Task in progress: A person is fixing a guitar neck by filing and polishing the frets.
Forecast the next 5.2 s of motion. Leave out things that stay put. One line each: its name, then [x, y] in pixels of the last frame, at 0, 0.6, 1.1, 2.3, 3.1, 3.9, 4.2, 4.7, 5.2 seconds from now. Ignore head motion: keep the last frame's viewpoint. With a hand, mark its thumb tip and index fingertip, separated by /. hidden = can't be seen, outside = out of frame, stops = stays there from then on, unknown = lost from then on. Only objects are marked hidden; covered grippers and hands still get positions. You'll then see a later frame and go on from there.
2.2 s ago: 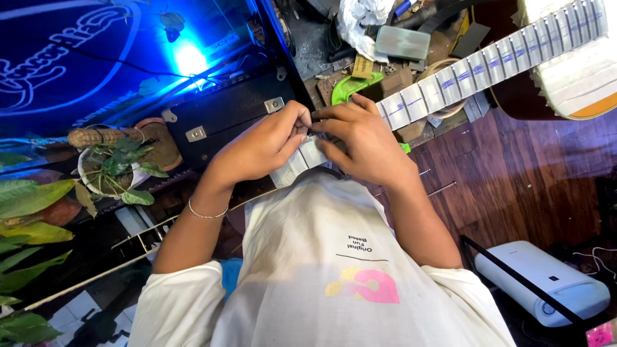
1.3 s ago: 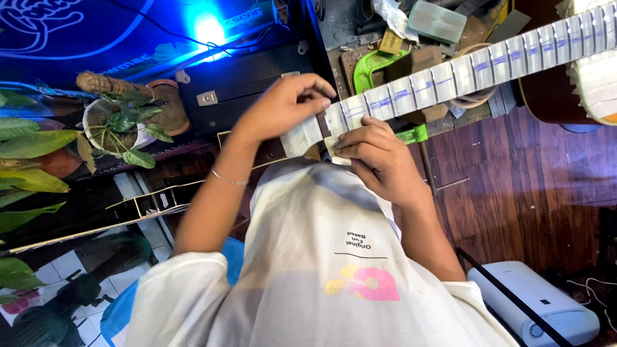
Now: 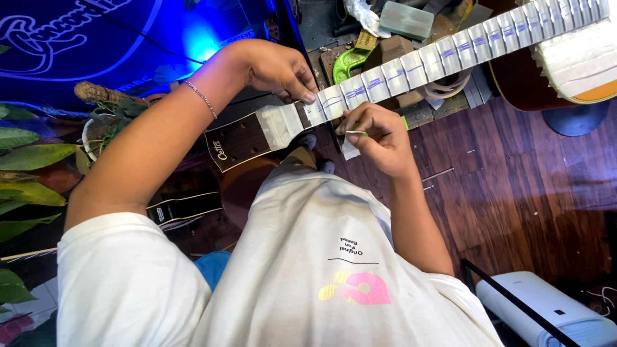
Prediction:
wide strip of masking tape: [350, 145] [347, 161] [351, 161] [347, 150] [346, 151] [340, 152] stops
left hand: [311, 103]/[311, 104] [313, 100]/[318, 100] [313, 99]/[313, 102] [304, 91]/[294, 100] [322, 94]/[316, 105] [321, 95]/[311, 100] [322, 96]/[311, 104] [324, 103]/[309, 105] [316, 87]/[314, 97]
right hand: [349, 134]/[356, 142] [344, 151]/[351, 158] [346, 150]/[355, 158] [352, 152]/[356, 156] [348, 153]/[354, 157] [342, 153]/[348, 158] [341, 151]/[346, 155] stops

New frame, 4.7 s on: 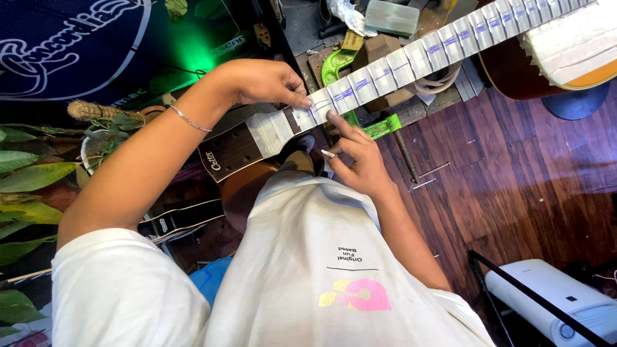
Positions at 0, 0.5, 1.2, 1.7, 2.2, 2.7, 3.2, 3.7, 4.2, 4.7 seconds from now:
strip of masking tape: [304, 119] [304, 119] [304, 119] [305, 117] [306, 117] [308, 117] [309, 117] [311, 133] [312, 144] [320, 148]
left hand: [311, 108]/[297, 111] [302, 92]/[301, 102] [299, 107]/[300, 101] [301, 97]/[300, 100] [302, 98]/[304, 98] [300, 102]/[304, 104] [304, 117]/[305, 118] [311, 134]/[311, 136] [310, 154]/[313, 156] [323, 159]/[326, 158]

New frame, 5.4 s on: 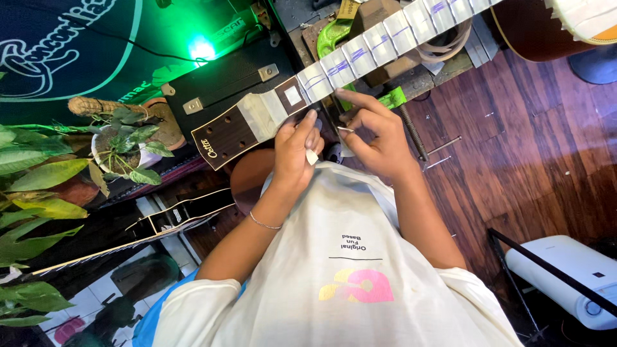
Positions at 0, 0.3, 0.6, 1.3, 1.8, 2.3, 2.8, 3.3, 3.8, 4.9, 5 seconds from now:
strip of masking tape: [311, 156] [315, 150] [319, 154] hidden hidden hidden hidden hidden hidden hidden [266, 86]
narrow strip of masking tape: [303, 91] [303, 91] [303, 91] [303, 91] hidden hidden hidden hidden [311, 95] [291, 64] [280, 47]
left hand: [315, 112]/[309, 133] [312, 107]/[306, 127] [313, 107]/[311, 121] [312, 114]/[312, 98] [312, 96]/[314, 97] [306, 97]/[311, 97] [305, 107]/[308, 105] [308, 103]/[308, 104] [308, 90]/[309, 93] [283, 40]/[285, 46] [275, 31]/[276, 37]

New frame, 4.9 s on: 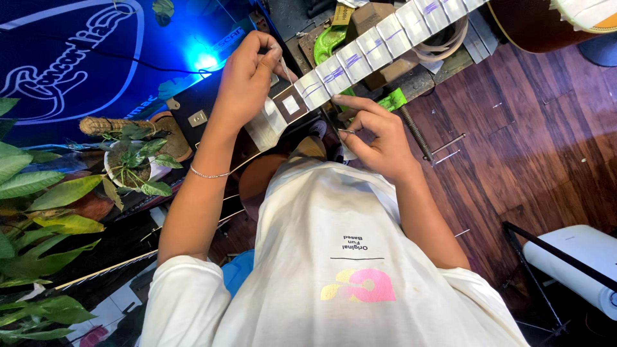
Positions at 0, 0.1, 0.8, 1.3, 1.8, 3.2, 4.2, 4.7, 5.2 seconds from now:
wide strip of masking tape: [347, 139] [346, 138] [319, 136] [329, 115] [334, 107] [316, 120] [301, 112] stops
strip of masking tape: hidden [264, 98] [282, 129] [296, 110] hidden hidden hidden hidden hidden
narrow strip of masking tape: [287, 73] [275, 58] hidden hidden hidden hidden hidden hidden hidden
left hand: [276, 52]/[280, 57] [268, 44]/[269, 49] [267, 83]/[270, 78] [298, 62]/[298, 58] [251, 45]/[253, 49] [240, 90]/[253, 107] [291, 94]/[284, 94] [297, 92]/[287, 93] [306, 114]/[293, 97]
right hand: [342, 130]/[351, 141] [342, 131]/[350, 141] [306, 148]/[314, 133] [311, 121]/[324, 108] [311, 108]/[332, 104] [318, 119]/[322, 110] [312, 121]/[322, 97] [314, 121]/[323, 100] [314, 121]/[323, 95]

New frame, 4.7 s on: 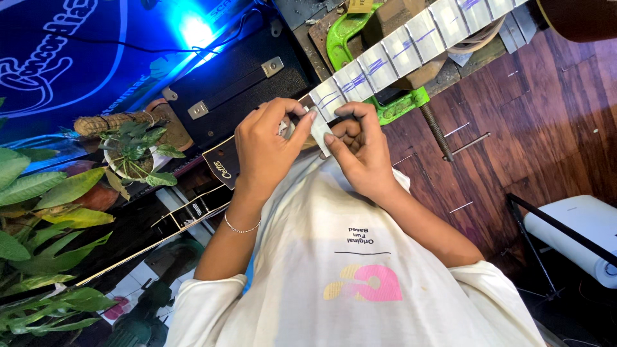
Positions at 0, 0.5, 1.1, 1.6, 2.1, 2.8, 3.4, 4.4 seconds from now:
wide strip of masking tape: [320, 130] [318, 126] [320, 128] [323, 134] [327, 139] [329, 147] [324, 152] [300, 105]
left hand: [314, 112]/[303, 115] [321, 129]/[306, 109] [321, 129]/[303, 115] [312, 118]/[308, 109] [315, 118]/[314, 114] [328, 148]/[318, 150] [319, 153]/[312, 158] [298, 100]/[293, 95]
right hand: [330, 136]/[340, 113] [330, 136]/[341, 108] [332, 141]/[341, 110] [338, 148]/[348, 114] [346, 152]/[355, 121] [353, 141]/[361, 111] [334, 147]/[340, 116] [312, 110]/[320, 105]

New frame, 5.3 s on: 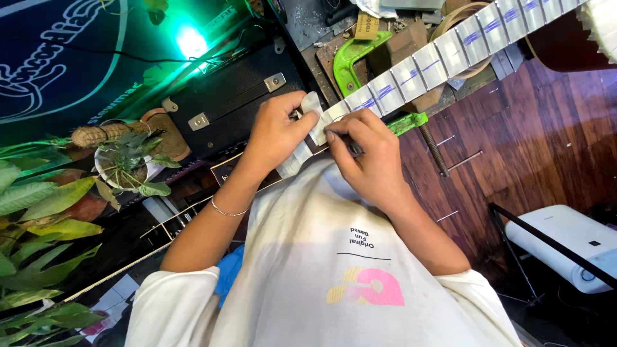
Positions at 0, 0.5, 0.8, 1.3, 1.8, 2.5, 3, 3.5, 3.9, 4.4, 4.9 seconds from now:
wide strip of masking tape: [313, 115] [315, 116] [316, 119] [313, 116] [325, 84] [353, 110] [350, 112] [392, 106] [393, 89] [393, 59] [388, 62]
left hand: [315, 114]/[309, 119] [319, 120]/[311, 121] [316, 117]/[310, 120] [304, 109]/[310, 113] [289, 86]/[306, 98] [320, 116]/[325, 117] [321, 119]/[327, 116] [323, 108]/[331, 104] [340, 111]/[339, 111] [347, 115]/[340, 106] [347, 106]/[339, 109]
right hand: [331, 135]/[326, 132] [334, 136]/[330, 134] [334, 146]/[329, 132] [333, 132]/[325, 131] [340, 107]/[336, 104] [361, 125]/[359, 121] [364, 124]/[363, 121] [393, 124]/[396, 118] [408, 96]/[411, 93] [404, 72]/[408, 63] [404, 73]/[406, 65]

